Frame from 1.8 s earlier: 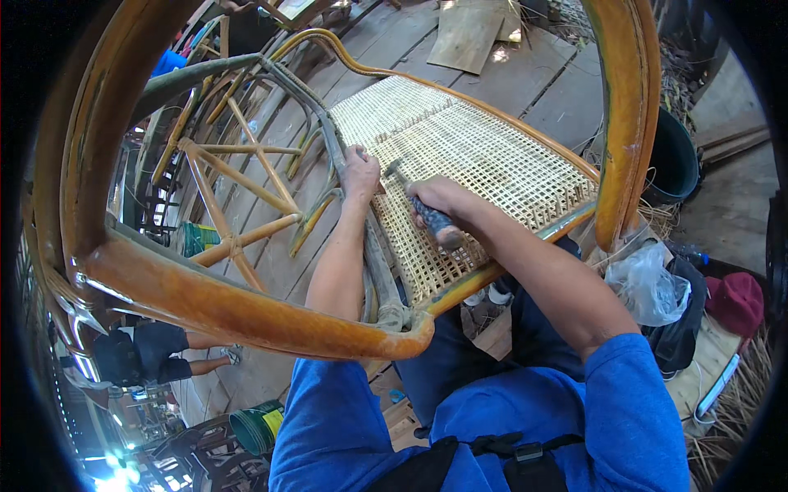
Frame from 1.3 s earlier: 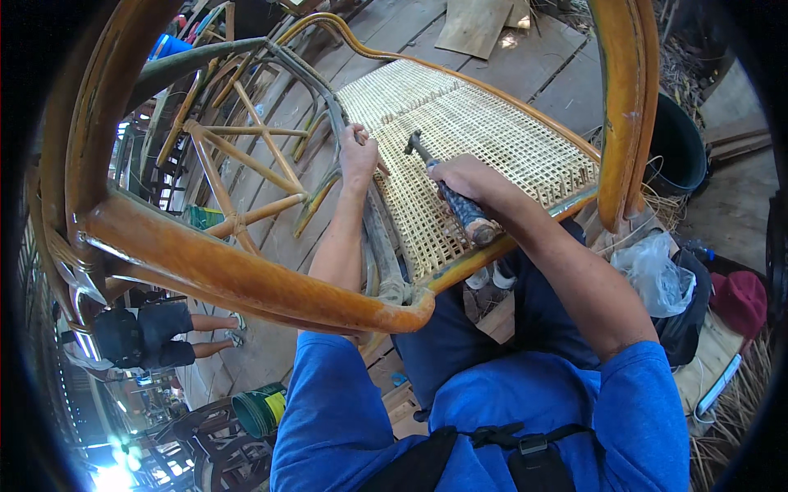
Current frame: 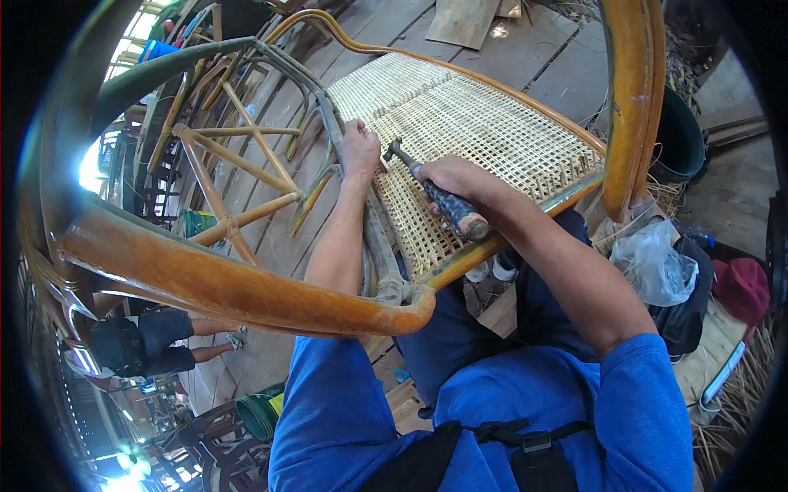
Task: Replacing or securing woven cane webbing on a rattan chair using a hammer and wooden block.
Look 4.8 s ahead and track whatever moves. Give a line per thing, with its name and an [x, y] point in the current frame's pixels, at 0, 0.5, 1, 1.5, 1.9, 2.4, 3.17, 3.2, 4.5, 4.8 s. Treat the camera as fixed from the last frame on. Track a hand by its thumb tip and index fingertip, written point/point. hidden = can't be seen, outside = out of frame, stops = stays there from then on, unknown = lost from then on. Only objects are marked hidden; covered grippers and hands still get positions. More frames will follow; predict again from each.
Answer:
hammer with dark wrapped handle: [433, 188] [439, 182] [445, 179] [444, 191] [443, 186] [452, 196] [445, 194] [445, 192] [455, 217] [459, 214]
left hand: [368, 130]/[364, 125] [358, 130]/[354, 127] [348, 128]/[343, 124] [370, 135]/[366, 128] [374, 130]/[371, 125] [368, 136]/[364, 129] [374, 139]/[369, 130] [376, 138]/[370, 129] [380, 147]/[376, 141] [365, 145]/[362, 141]
right hand: [418, 170]/[420, 185] [420, 169]/[423, 178] [419, 162]/[429, 173] [427, 177]/[431, 186] [419, 170]/[419, 183] [433, 176]/[440, 188] [432, 169]/[436, 192] [431, 169]/[435, 192] [439, 197]/[439, 217] [443, 196]/[442, 215]

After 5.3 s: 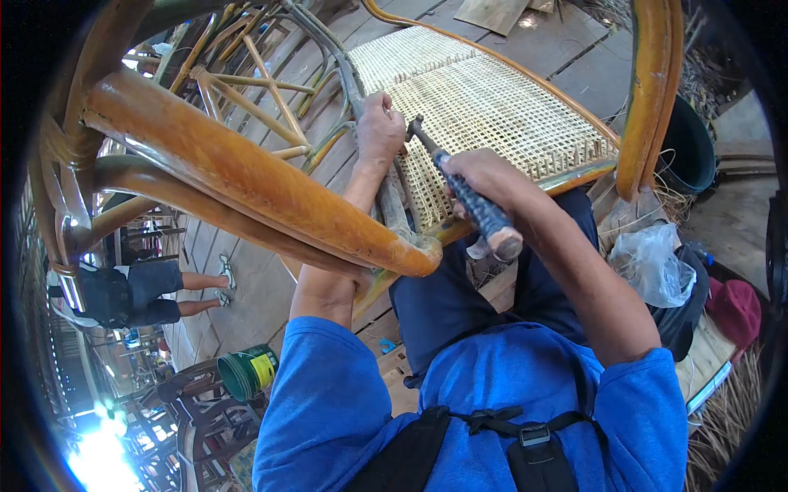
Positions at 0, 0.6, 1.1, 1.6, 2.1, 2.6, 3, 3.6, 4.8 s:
hammer with dark wrapped handle: [458, 186] [465, 171] [455, 152] [444, 152] [447, 134] [433, 138] [438, 141] [437, 141] [442, 136]
left hand: [388, 109]/[386, 102] [387, 107]/[384, 100] [372, 96]/[367, 91] [381, 101]/[377, 93] [367, 94]/[363, 89] [381, 95]/[376, 86] [373, 94]/[368, 89] [371, 97]/[367, 91] [383, 92]/[381, 84]
right hand: [446, 161]/[448, 179] [449, 144]/[451, 166] [446, 131]/[442, 151] [432, 128]/[434, 146] [437, 115]/[435, 129] [427, 118]/[424, 132] [429, 124]/[426, 137] [428, 126]/[425, 136] [437, 121]/[432, 130]

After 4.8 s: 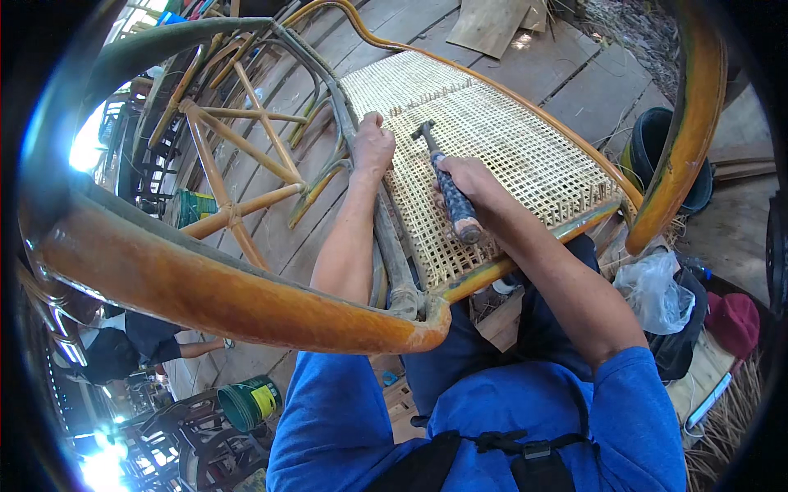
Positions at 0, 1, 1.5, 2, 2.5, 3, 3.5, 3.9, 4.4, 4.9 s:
hammer with dark wrapped handle: [446, 182] [450, 181] [441, 187] [442, 158] [434, 168] [441, 172] [437, 171] [430, 179] [435, 178] [457, 167]
left hand: [381, 128]/[378, 120] [374, 124]/[371, 118] [381, 126]/[378, 119] [365, 125]/[359, 116] [375, 123]/[369, 113] [378, 125]/[372, 116] [367, 123]/[358, 114] [371, 127]/[366, 118] [371, 133]/[365, 122] [351, 144]/[342, 136]
right hand: [440, 167]/[435, 175] [443, 169]/[438, 180] [435, 171]/[432, 181] [429, 151]/[438, 164] [425, 166]/[430, 176] [431, 168]/[438, 179] [429, 168]/[429, 178] [421, 172]/[426, 182] [426, 174]/[428, 187] [446, 163]/[449, 175]

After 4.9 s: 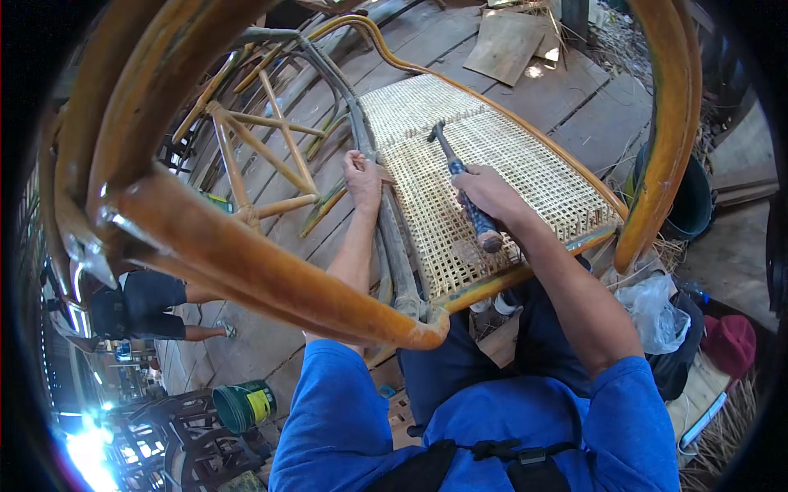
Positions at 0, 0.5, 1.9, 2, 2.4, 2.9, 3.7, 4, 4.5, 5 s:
hammer with dark wrapped handle: [464, 187] [469, 214] [472, 218] [460, 230] [471, 205] [464, 201] [458, 201] [462, 210] stops
left hand: [365, 161]/[357, 153] [397, 161]/[385, 146] [406, 159]/[401, 147] [403, 160]/[398, 148] [389, 147]/[384, 140] [399, 152]/[393, 142] [397, 147]/[392, 141] [395, 146]/[390, 139] [397, 145]/[391, 138] [402, 146]/[396, 140]
right hand: [455, 183]/[457, 195] [462, 208]/[460, 219] [466, 195]/[462, 213] [455, 204]/[454, 222] [456, 190]/[458, 201] [455, 184]/[451, 198] [451, 189]/[448, 202] [453, 199]/[457, 210] [453, 196]/[450, 208] [456, 199]/[456, 206]

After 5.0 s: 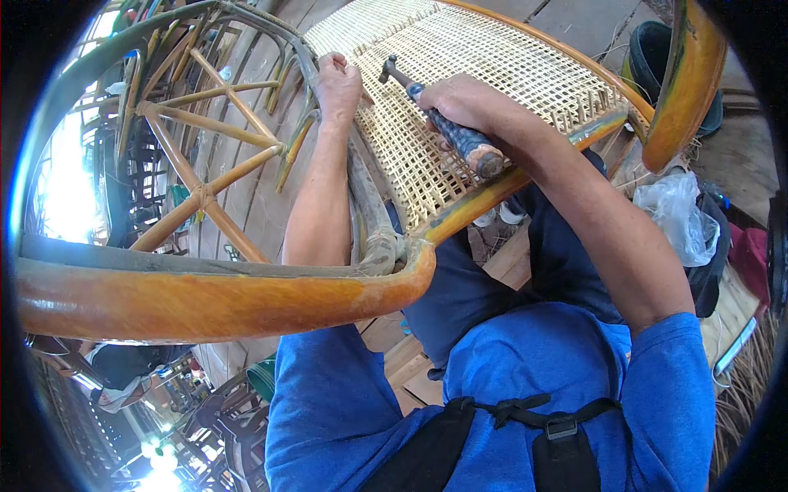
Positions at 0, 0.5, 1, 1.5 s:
right hand: [421, 105]/[425, 113] [414, 102]/[416, 116] [428, 109]/[432, 112] [416, 105]/[430, 130]

